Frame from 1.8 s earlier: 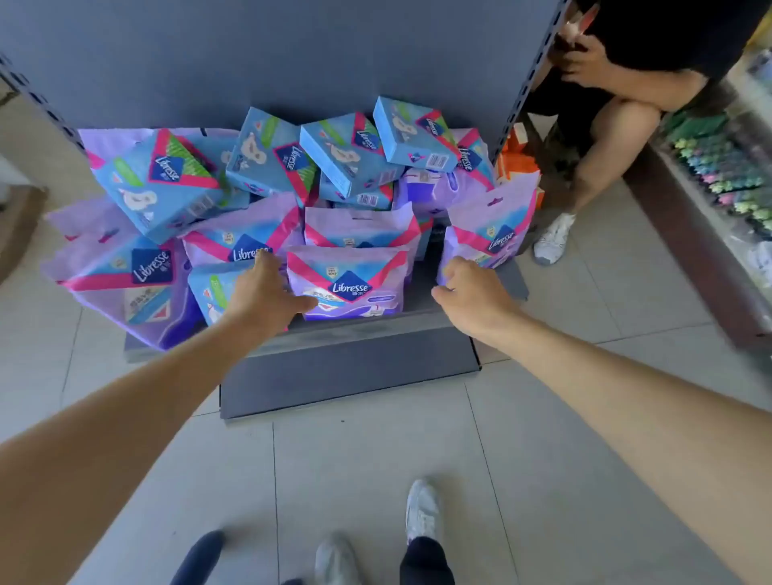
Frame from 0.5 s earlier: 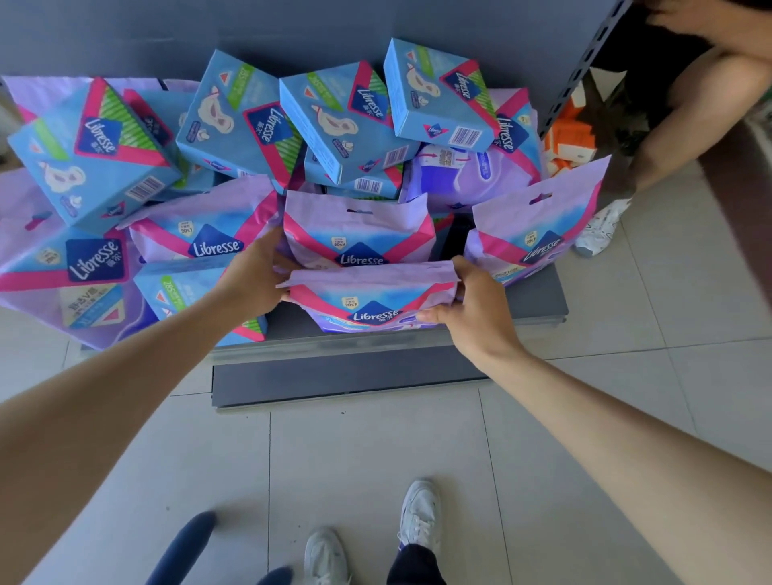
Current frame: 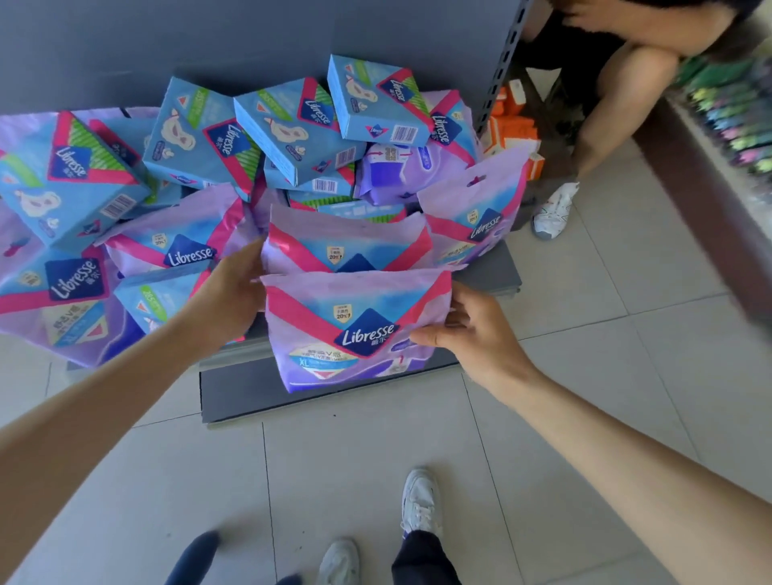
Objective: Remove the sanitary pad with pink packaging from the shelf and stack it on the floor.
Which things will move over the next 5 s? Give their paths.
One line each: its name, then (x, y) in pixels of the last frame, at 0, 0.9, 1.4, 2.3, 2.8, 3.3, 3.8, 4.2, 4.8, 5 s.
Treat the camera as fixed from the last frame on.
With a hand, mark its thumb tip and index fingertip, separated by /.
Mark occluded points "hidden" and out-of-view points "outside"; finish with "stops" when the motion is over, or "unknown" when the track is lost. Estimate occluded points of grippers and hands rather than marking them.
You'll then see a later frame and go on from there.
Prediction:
pair of pink-purple Libresse pad packs: (357, 321) outside outside (525, 553) (507, 504) (491, 475) (485, 462) stops
left hand: (267, 283)/(300, 263) outside/(598, 575) outside (515, 532)/(513, 519) (504, 493)/(490, 475) (482, 455)/(478, 445) (477, 438)/(473, 414) (490, 452)/(489, 442) (370, 361)/(380, 369) (268, 319)/(268, 334)
right hand: (408, 336)/(415, 303) outside outside (528, 576)/(526, 576) (509, 522)/(510, 521) (493, 494)/(494, 493) (497, 495)/(495, 503) (532, 529)/(528, 524) (536, 400)/(567, 428) (418, 329)/(429, 317)

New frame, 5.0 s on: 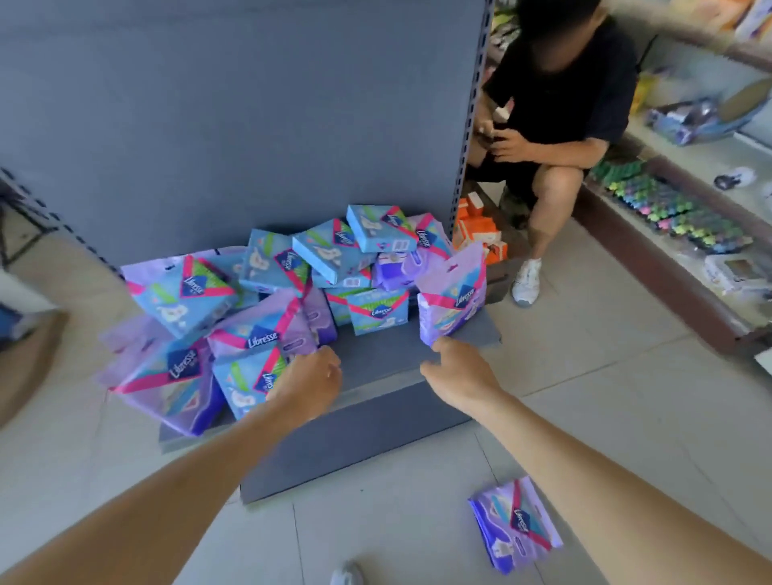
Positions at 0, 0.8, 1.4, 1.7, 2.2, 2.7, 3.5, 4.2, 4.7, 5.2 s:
pink-purple Libresse pad pack: (166, 380) (166, 380) (153, 377) (101, 384) (186, 375) (399, 393) hidden hidden hidden hidden
pink-purple Libresse pad pack: (262, 332) (262, 332) (267, 322) (285, 297) (283, 355) (467, 400) (518, 515) (529, 526) stops
left hand: (329, 370)/(330, 380) (172, 397)/(119, 407) (151, 389)/(127, 384) (85, 401)/(50, 400) (219, 395)/(212, 389) (388, 419)/(416, 407) (498, 489)/(487, 478) (517, 501)/(509, 501) (520, 498)/(512, 496) (513, 477)/(507, 469)
right hand: (427, 360)/(433, 355) (293, 341)/(315, 318) (288, 328)/(308, 309) (312, 295)/(337, 272) (332, 361)/(342, 343) (507, 416)/(510, 406) (530, 543)/(534, 540) (533, 544)/(538, 546) (532, 540)/(535, 542) (557, 559)/(568, 562)

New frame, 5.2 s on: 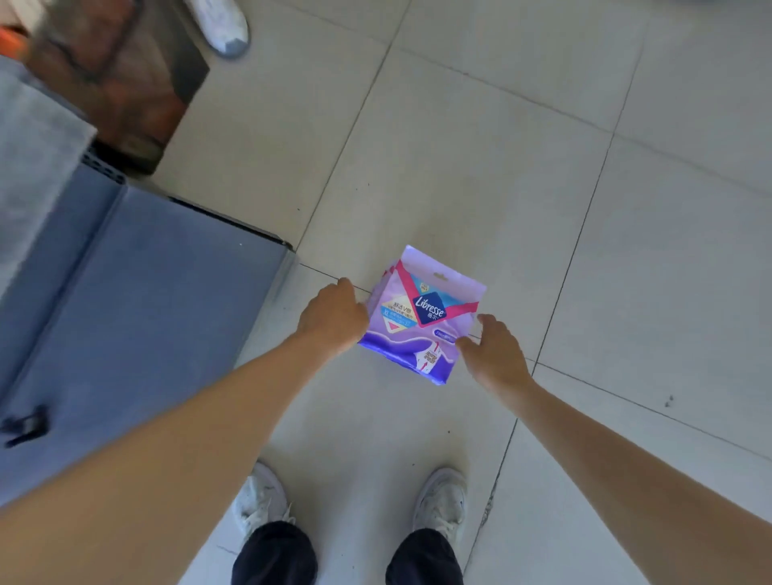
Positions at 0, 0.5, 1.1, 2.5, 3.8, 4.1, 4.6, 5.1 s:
pink-purple Libresse pad pack: outside outside outside outside hidden hidden hidden (360, 473)
left hand: (357, 296)/(347, 290) outside unknown
right hand: (464, 333)/(477, 319) (146, 265)/(216, 272) unknown

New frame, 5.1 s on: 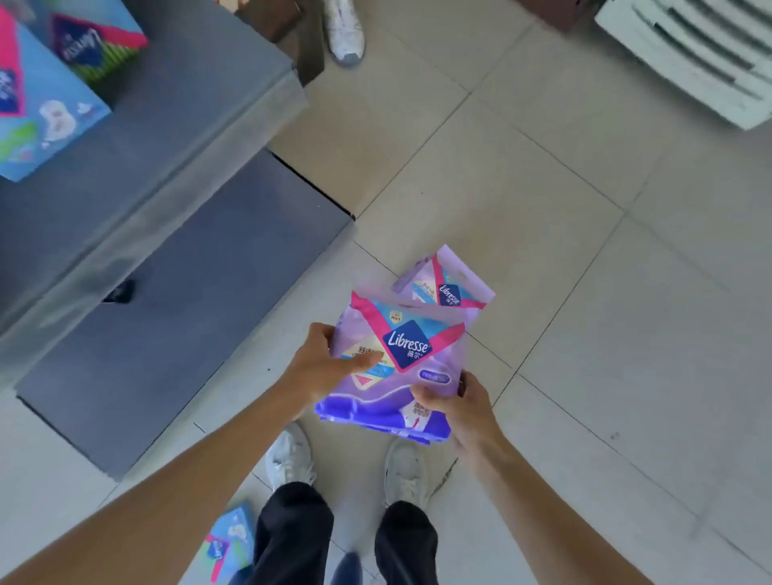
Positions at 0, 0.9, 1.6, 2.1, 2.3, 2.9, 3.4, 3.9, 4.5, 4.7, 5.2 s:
pink-purple Libresse pad pack: (393, 364) (385, 364) (377, 359) stops
left hand: (380, 351)/(346, 335) (375, 352)/(365, 337) (344, 333)/(336, 332) (142, 268)/(172, 285) outside outside outside outside outside unknown
right hand: (410, 397)/(420, 375) (390, 370)/(394, 373) (403, 379)/(411, 384) (218, 260)/(235, 213) outside outside outside outside outside outside outside

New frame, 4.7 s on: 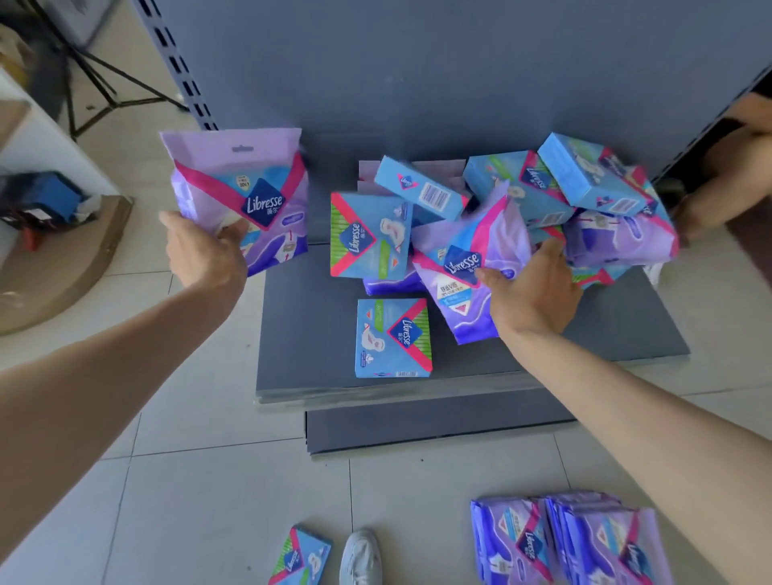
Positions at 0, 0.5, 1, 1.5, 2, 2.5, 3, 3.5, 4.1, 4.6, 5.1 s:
pink-purple Libresse pad pack: (241, 199) (257, 220) (347, 248) (473, 386) (726, 418) hidden hidden hidden hidden hidden hidden
pink-purple Libresse pad pack: (473, 265) (512, 284) (488, 264) (538, 349) (638, 463) (571, 577) (507, 547) (510, 547) (521, 531) stops
left hand: (232, 226)/(195, 223) (243, 247)/(202, 243) (347, 260)/(346, 253) (478, 337)/(501, 316) (685, 487)/(610, 432) (597, 554)/(589, 534) (527, 532)/(525, 514) (542, 523)/(533, 488) (624, 443)/(612, 462) (402, 337)/(410, 342) (319, 233)/(326, 226)
right hand: (481, 262)/(536, 249) (526, 286)/(589, 281) (538, 257)/(561, 266) (620, 360)/(626, 358) (734, 492)/(715, 494) outside (541, 566)/(532, 571) (547, 579)/outside (677, 486)/(675, 466) (571, 340)/(575, 323) (466, 277)/(469, 268)

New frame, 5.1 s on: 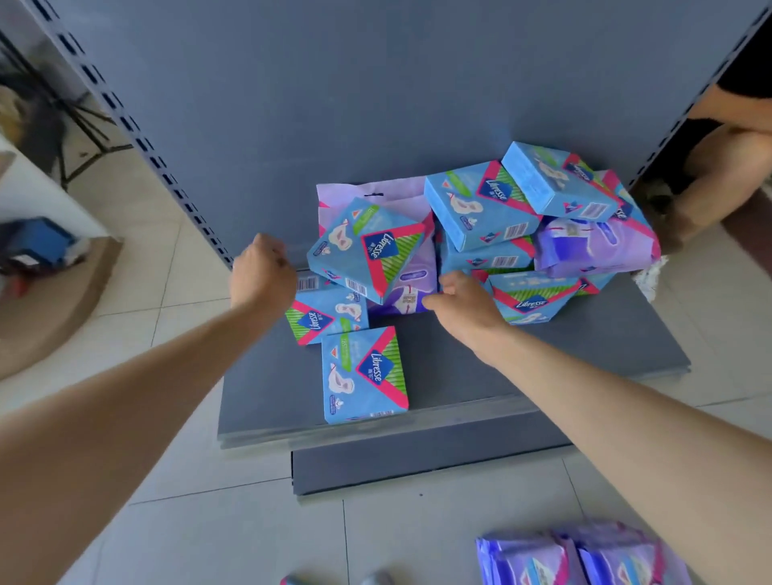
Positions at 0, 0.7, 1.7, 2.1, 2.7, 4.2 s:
pair of pink-purple Libresse pad packs: (398, 259) (376, 217) (364, 213) (364, 199) (377, 140) (616, 376)
left hand: (273, 261)/(282, 254) (342, 266)/(339, 254) (309, 247)/(316, 233) (316, 228)/(312, 194) (325, 180)/(323, 152) (578, 410)/(554, 351)
right hand: (432, 298)/(437, 287) (392, 281)/(423, 260) (389, 255)/(387, 251) (400, 221)/(397, 200) (432, 144)/(438, 108) (730, 436)/(742, 388)

